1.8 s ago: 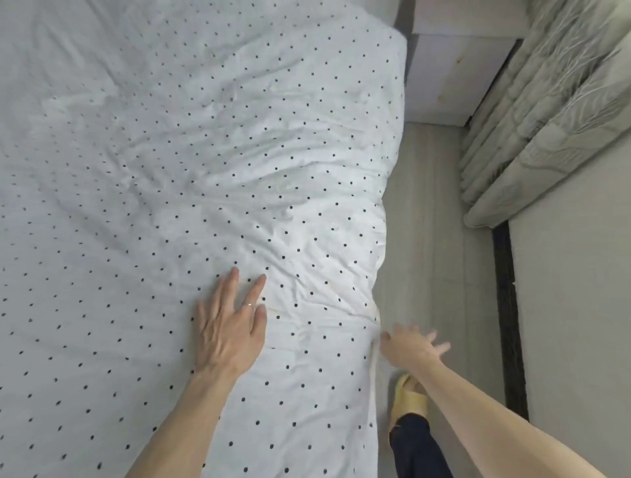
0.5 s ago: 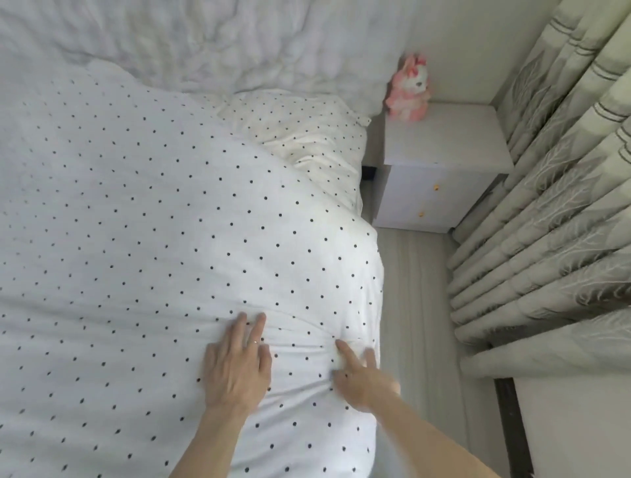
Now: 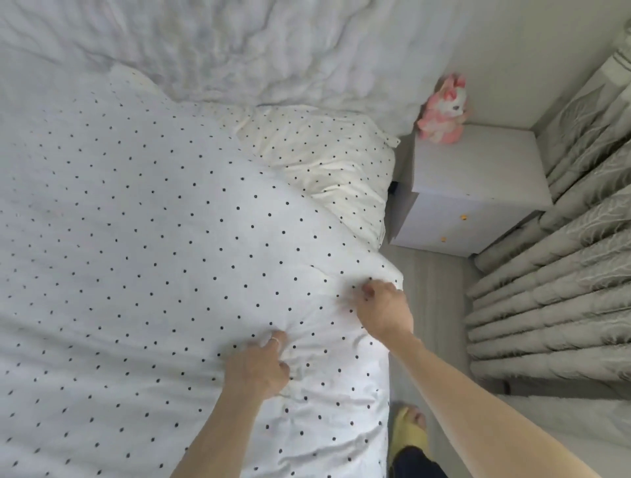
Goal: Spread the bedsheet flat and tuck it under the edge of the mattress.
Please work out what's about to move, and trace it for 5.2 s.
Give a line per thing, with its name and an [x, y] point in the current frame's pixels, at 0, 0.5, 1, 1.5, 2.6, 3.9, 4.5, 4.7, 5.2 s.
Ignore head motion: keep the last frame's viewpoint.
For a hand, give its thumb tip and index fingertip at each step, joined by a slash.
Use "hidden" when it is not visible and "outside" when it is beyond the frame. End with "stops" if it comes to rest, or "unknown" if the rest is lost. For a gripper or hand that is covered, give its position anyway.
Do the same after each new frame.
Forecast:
white polka-dot duvet: [187, 296] [123, 229] outside outside outside [232, 18] [272, 93] [291, 86] [242, 99]
left hand: [279, 353]/[284, 328] [330, 232]/[271, 230] [83, 109]/[91, 128] outside/[178, 73] [298, 23]/[294, 37] [310, 14]/[296, 11] [338, 89]/[334, 98] [348, 84]/[345, 91] [305, 112]/[292, 104]
right hand: [362, 296]/[365, 288] [355, 277]/[348, 278] [211, 145]/[203, 195] [389, 47]/outside [362, 8]/[347, 51] [395, 54]/[394, 54] [410, 122]/[407, 134] [421, 114]/[415, 121] [366, 130]/[366, 114]

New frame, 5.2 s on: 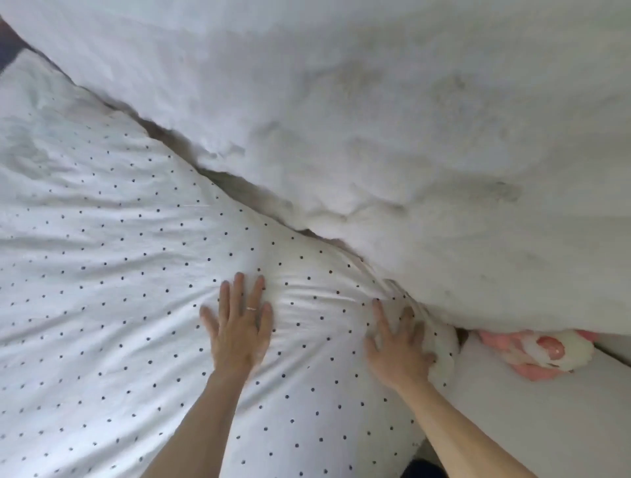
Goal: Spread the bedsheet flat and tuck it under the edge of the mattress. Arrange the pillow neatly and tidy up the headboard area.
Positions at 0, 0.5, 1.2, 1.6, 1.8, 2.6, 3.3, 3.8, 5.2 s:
white polka-dot duvet: [158, 296] outside [3, 261] [22, 252] [55, 274] [116, 365] outside hidden outside
left hand: [265, 303]/[257, 277] [130, 256]/[116, 233] [144, 221]/[115, 212] [142, 253]/[127, 235] [196, 301]/[183, 277] [357, 413]/[340, 373] outside outside outside
right hand: [367, 333]/[383, 298] [195, 229]/[219, 204] [188, 170]/[187, 152] [247, 222]/[256, 200] [235, 309]/[231, 276] [420, 374]/[418, 363] outside outside outside/[6, 327]

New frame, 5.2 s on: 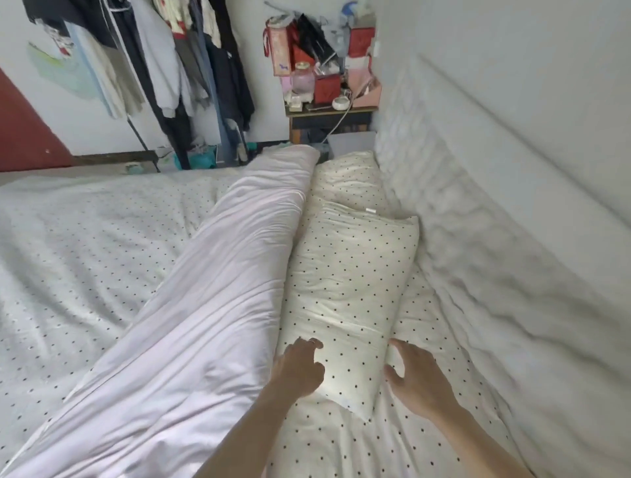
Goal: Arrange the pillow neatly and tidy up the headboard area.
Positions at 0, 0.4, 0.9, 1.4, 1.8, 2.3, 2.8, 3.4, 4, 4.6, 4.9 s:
cream polka-dot pillow: [345, 296] [351, 298] [382, 299] [387, 298] [378, 293] [367, 266] [359, 266] [371, 280] [377, 288] [380, 295] [380, 287]
left hand: [315, 364]/[322, 343] [308, 337]/[297, 322] [336, 324]/[310, 331] [366, 324]/[329, 329] [365, 276]/[333, 267] [346, 224]/[324, 216] [329, 211]/[329, 212] [362, 222]/[356, 214] [374, 277]/[367, 263] [355, 344]/[329, 348] [360, 388]/[342, 373]
right hand: [386, 365]/[391, 338] [361, 359]/[376, 360] [446, 322]/[449, 328] [445, 323]/[459, 309] [414, 271]/[427, 256] [394, 223]/[404, 213] [393, 211]/[390, 209] [381, 219]/[387, 211] [388, 268]/[391, 254] [433, 338]/[441, 317] [439, 359]/[461, 345]

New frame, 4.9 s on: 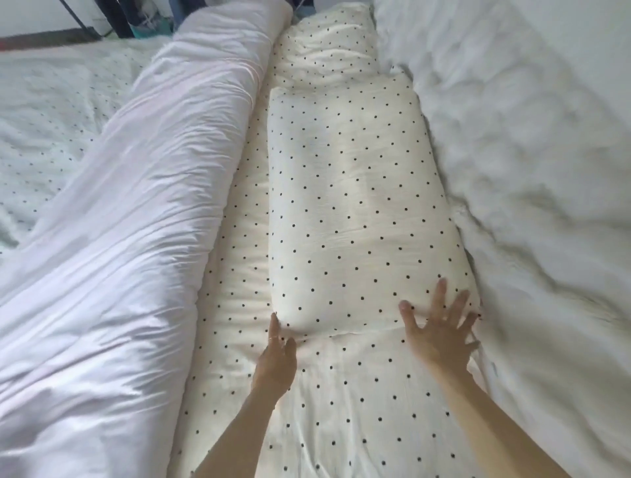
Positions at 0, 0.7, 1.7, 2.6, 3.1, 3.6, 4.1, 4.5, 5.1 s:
white polka-dot duvet: [118, 217] [118, 217] outside [373, 408] [360, 347] [287, 304] [207, 157] [221, 115] [256, 96]
left hand: [293, 336]/[274, 314] outside outside outside outside/[481, 460] [438, 433]/[460, 399] [324, 209]/[324, 176] [319, 147]/[315, 126] [340, 121]/[329, 95]
right hand: [406, 303]/[444, 283] outside/[2, 373] outside outside outside [468, 476]/[512, 457] [406, 227]/[433, 203] [374, 146]/[385, 124] [307, 53]/[296, 44]

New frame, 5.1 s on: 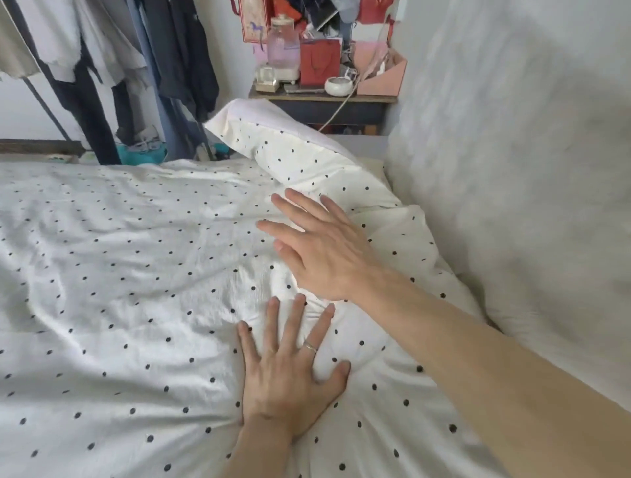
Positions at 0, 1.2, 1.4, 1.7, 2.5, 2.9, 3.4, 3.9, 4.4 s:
white polka-dot duvet: [177, 306] [249, 353] [256, 444] hidden hidden hidden hidden hidden hidden
left hand: [345, 360]/[327, 304] [341, 351]/[324, 299] [313, 392]/[312, 325] outside unknown
right hand: [293, 240]/[276, 221] outside/[445, 446] outside unknown

